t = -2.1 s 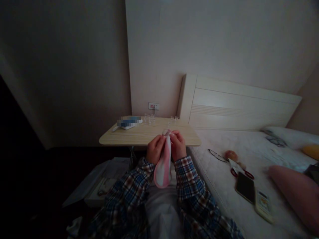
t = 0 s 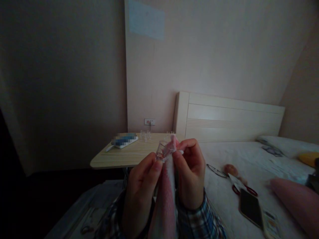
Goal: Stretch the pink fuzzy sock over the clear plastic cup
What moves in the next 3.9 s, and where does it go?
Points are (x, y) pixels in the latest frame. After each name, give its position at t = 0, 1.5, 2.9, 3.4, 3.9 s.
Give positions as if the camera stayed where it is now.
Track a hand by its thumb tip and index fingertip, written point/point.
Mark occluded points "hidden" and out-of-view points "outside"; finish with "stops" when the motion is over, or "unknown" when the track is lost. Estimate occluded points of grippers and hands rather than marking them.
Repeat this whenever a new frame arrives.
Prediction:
pink and white fuzzy sock: (166, 194) (167, 201) (166, 231) (167, 232) (168, 236)
small clear plastic cup: (164, 151) (165, 152) (164, 164) (165, 165) (167, 167)
left hand: (160, 163)/(165, 168) (160, 165)/(167, 162) (162, 174)/(169, 184) (164, 175)/(167, 192) (164, 182)/(164, 201)
right hand: (175, 156)/(178, 154) (173, 160)/(177, 160) (172, 175)/(175, 175) (173, 176)/(176, 175) (177, 173)/(181, 172)

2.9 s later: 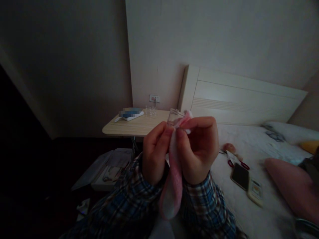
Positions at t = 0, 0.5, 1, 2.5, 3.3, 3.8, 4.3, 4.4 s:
small clear plastic cup: (174, 119) (175, 120) (177, 121) (177, 122) (177, 122) (179, 124) stops
left hand: (172, 128)/(177, 139) (173, 130)/(175, 144) (174, 134)/(173, 149) (176, 134)/(178, 144) (175, 133)/(177, 144) (176, 134)/(178, 145) stops
right hand: (181, 128)/(185, 127) (182, 129)/(187, 127) (187, 128)/(192, 126) (186, 132)/(189, 130) (186, 131)/(189, 129) (189, 133)/(192, 131) stops

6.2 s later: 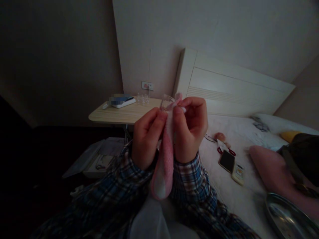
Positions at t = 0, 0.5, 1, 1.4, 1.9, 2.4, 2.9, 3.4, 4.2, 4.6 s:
left hand: (166, 115)/(169, 127) (166, 114)/(170, 127) (169, 114)/(168, 130) (168, 115)/(169, 129) (170, 115)/(169, 130) (167, 115)/(166, 131) (166, 115)/(163, 132) (167, 117)/(165, 133) (166, 117)/(168, 130) (166, 118)/(167, 131)

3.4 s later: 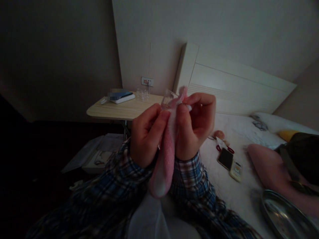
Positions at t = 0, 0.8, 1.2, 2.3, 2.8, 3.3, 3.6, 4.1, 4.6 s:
right hand: (183, 107)/(188, 106) (180, 107)/(183, 106) (179, 109)/(182, 108) (180, 109)/(183, 108) (176, 109)/(179, 108) (177, 108)/(180, 107) (177, 107)/(180, 106) (175, 108)/(178, 106) (174, 109)/(178, 106)

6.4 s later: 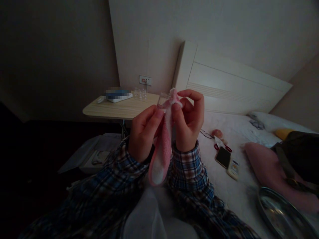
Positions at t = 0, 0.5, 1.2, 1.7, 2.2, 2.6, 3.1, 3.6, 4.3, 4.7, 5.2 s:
left hand: (163, 114)/(165, 124) (166, 115)/(163, 115) (168, 117)/(166, 116) (165, 112)/(167, 120) (168, 115)/(167, 121) (165, 114)/(165, 123) (166, 115)/(165, 123) (165, 114)/(164, 123) (164, 116)/(165, 124) (165, 116)/(166, 123) (164, 116)/(164, 125)
right hand: (176, 107)/(179, 98) (175, 108)/(171, 103) (179, 106)/(175, 104) (180, 108)/(184, 102) (176, 107)/(178, 103) (173, 108)/(174, 106) (172, 109)/(174, 107) (172, 110)/(173, 107) (171, 110)/(171, 109) (173, 110)/(175, 106) (172, 110)/(171, 105)

